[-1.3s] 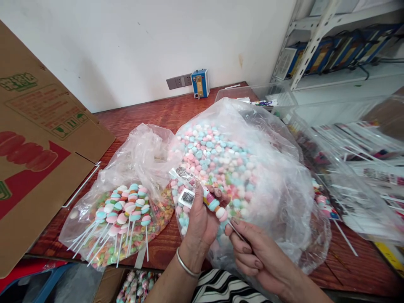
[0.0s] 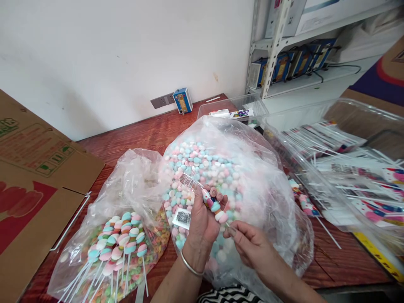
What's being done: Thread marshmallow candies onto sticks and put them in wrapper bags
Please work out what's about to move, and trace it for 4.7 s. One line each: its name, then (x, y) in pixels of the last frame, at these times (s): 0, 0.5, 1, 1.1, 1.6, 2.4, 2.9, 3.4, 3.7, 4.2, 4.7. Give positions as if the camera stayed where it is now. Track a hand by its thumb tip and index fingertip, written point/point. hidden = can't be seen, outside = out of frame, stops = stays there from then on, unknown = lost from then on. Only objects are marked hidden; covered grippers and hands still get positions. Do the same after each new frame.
marshmallow candy skewer: (215, 208) (216, 205) (218, 203) (218, 202) (218, 204) (220, 202) (214, 197) (211, 195) (217, 195) (221, 209) (221, 222)
printed clear wrapper bag: (198, 189) (196, 188) (200, 185) (198, 186) (199, 186) (207, 190) (203, 185) (204, 187) (209, 184) (217, 196) (217, 211)
left hand: (198, 183)/(207, 191) (201, 182)/(208, 187) (212, 186)/(218, 192) (210, 186)/(216, 187) (208, 185)/(216, 189) (199, 176)/(204, 170) (206, 177)/(213, 178) (200, 169)/(201, 165) (218, 175)/(218, 174) (228, 190)/(229, 194) (227, 204)/(227, 210)
right hand: (230, 227)/(226, 239) (231, 223)/(228, 235) (232, 224)/(230, 234) (232, 223)/(230, 233) (232, 227)/(229, 229) (234, 217)/(235, 227) (234, 223)/(230, 222) (237, 229)/(233, 236) (235, 225)/(231, 232) (230, 221)/(227, 220) (230, 235)/(230, 241)

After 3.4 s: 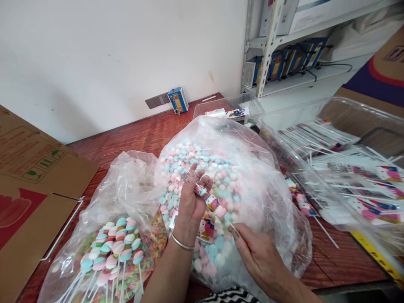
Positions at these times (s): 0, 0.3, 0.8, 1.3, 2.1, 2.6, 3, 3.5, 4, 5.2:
marshmallow candy skewer: (208, 199) (215, 198) (219, 212) (219, 226) (216, 241) (215, 229) (218, 204) (229, 213) (235, 220) (285, 230)
printed clear wrapper bag: (201, 190) (206, 187) (215, 200) (215, 215) (215, 238) (213, 223) (216, 201) (226, 207) (230, 213) (290, 227)
left hand: (196, 172)/(198, 168) (215, 178)/(215, 176) (226, 193)/(227, 197) (225, 207)/(225, 213) (215, 214)/(219, 210) (215, 213)/(216, 214) (228, 211)/(230, 203) (239, 231)/(245, 222) (253, 238)/(252, 230) (259, 235)/(269, 234)
right hand: (235, 233)/(232, 240) (233, 229)/(230, 236) (228, 225)/(225, 224) (228, 239)/(229, 245) (235, 272)/(234, 282) (230, 260)/(233, 271) (233, 231)/(231, 241) (240, 229)/(240, 241) (257, 240)/(250, 245) (285, 254)/(280, 257)

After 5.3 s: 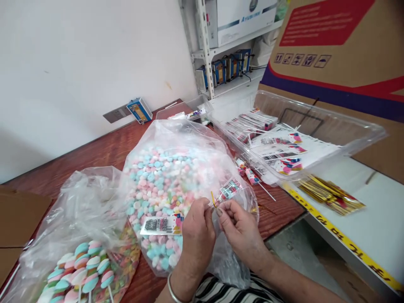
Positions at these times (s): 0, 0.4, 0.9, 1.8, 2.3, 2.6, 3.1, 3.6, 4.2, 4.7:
marshmallow candy skewer: (223, 195) (214, 193) (195, 180) (185, 177) (178, 199) (187, 200) outside hidden hidden hidden
printed clear wrapper bag: (227, 192) (218, 187) (195, 174) (186, 172) (177, 193) (186, 195) outside hidden hidden hidden
gold twist tie: (214, 201) (205, 201) (196, 193) (183, 191) (182, 219) (190, 219) hidden hidden hidden hidden
printed clear wrapper bag: (163, 225) (163, 225) (163, 225) (163, 225) (163, 225) (163, 225) (163, 225) (163, 222) (161, 215) (163, 208)
left hand: (210, 209)/(215, 203) (203, 206)/(208, 199) (197, 193)/(198, 191) (182, 191)/(185, 189) (185, 210)/(197, 202) (184, 212)/(196, 197) outside outside (157, 210)/(162, 202) (161, 200)/(163, 204)
right hand: (218, 210)/(217, 215) (211, 208)/(210, 213) (200, 192)/(199, 197) (185, 191)/(187, 196) (190, 211)/(188, 216) (193, 211)/(196, 215) (143, 239)/(145, 246) (173, 216)/(172, 216) (166, 199)/(167, 205) (173, 196)/(185, 206)

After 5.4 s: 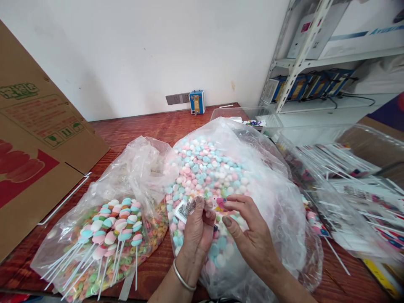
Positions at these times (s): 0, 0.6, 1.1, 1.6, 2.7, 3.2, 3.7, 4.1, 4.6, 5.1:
printed clear wrapper bag: (207, 205) (210, 211) (207, 211) (202, 215) (47, 289) (176, 206) (197, 205) (197, 203) (197, 206) (207, 200)
marshmallow candy skewer: (137, 235) (137, 235) (137, 235) (137, 235) (132, 237) (225, 220) (239, 219) (238, 225) (238, 233) (233, 228)
left hand: (203, 197)/(202, 203) (211, 204)/(211, 211) (204, 201)/(204, 209) (201, 202)/(203, 209) (18, 291)/(28, 298) (175, 195)/(175, 203) (198, 192)/(199, 200) (198, 195)/(196, 199) (199, 200)/(198, 205) (210, 191)/(207, 193)
right hand: (226, 216)/(223, 207) (224, 216)/(219, 223) (222, 230)/(220, 214) (217, 234)/(208, 227) (127, 237)/(126, 249) (262, 254)/(255, 242) (278, 249)/(269, 243) (281, 259)/(272, 249) (276, 258)/(268, 272) (265, 259)/(256, 267)

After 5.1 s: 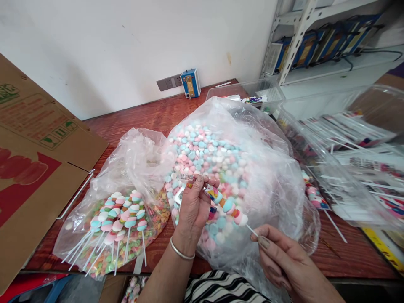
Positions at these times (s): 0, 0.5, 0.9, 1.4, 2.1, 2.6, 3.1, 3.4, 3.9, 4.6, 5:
printed clear wrapper bag: (201, 185) (201, 181) (205, 180) (207, 179) (206, 179) (210, 173) (210, 169) (209, 170) (217, 173) (225, 173) (229, 172)
marshmallow candy skewer: (231, 209) (224, 204) (222, 201) (224, 196) (224, 193) (225, 190) (225, 191) (225, 192) (230, 191) (236, 189) (236, 186)
left hand: (203, 176)/(201, 178) (206, 172)/(207, 180) (208, 172)/(213, 179) (214, 175)/(220, 183) (213, 173)/(218, 178) (218, 171)/(220, 175) (213, 168)/(218, 170) (211, 166)/(217, 172) (221, 174)/(227, 172) (235, 185)/(230, 168) (228, 172)/(240, 173)
right hand: (259, 235)/(252, 242) (247, 235)/(242, 230) (240, 217)/(236, 233) (238, 218)/(235, 224) (238, 217)/(233, 212) (237, 212)/(235, 209) (241, 205)/(238, 218) (237, 216)/(237, 222) (247, 208)/(240, 219) (251, 211)/(243, 224) (243, 209)/(236, 220)

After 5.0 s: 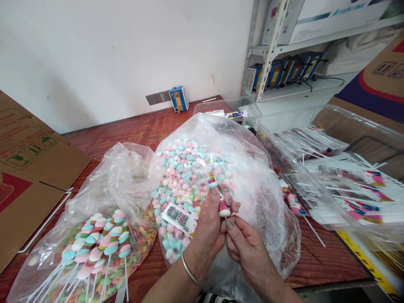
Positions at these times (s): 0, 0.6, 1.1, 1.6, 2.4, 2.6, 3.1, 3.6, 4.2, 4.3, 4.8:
printed clear wrapper bag: (214, 186) (207, 189) (204, 186) (207, 190) (209, 187) (210, 189) (205, 189) (204, 193) (212, 183) (206, 185) (210, 185)
marshmallow candy skewer: (220, 199) (214, 203) (209, 200) (213, 199) (217, 198) (218, 200) (211, 198) (208, 201) (216, 191) (212, 192) (216, 192)
left hand: (212, 186)/(224, 186) (207, 182)/(213, 180) (208, 181)/(212, 183) (207, 181)/(209, 174) (222, 196)/(221, 183) (220, 194)/(224, 187) (209, 187)/(216, 186) (199, 177)/(208, 172) (224, 195)/(234, 194) (228, 198)/(238, 198) (226, 203)/(229, 203)
right hand: (228, 222)/(224, 234) (223, 222)/(222, 235) (222, 225)/(223, 239) (227, 222)/(226, 231) (228, 216)/(222, 216) (226, 213)/(221, 212) (228, 220)/(227, 235) (225, 228)/(226, 241) (226, 210)/(220, 219) (226, 211)/(220, 217) (229, 212)/(225, 222)

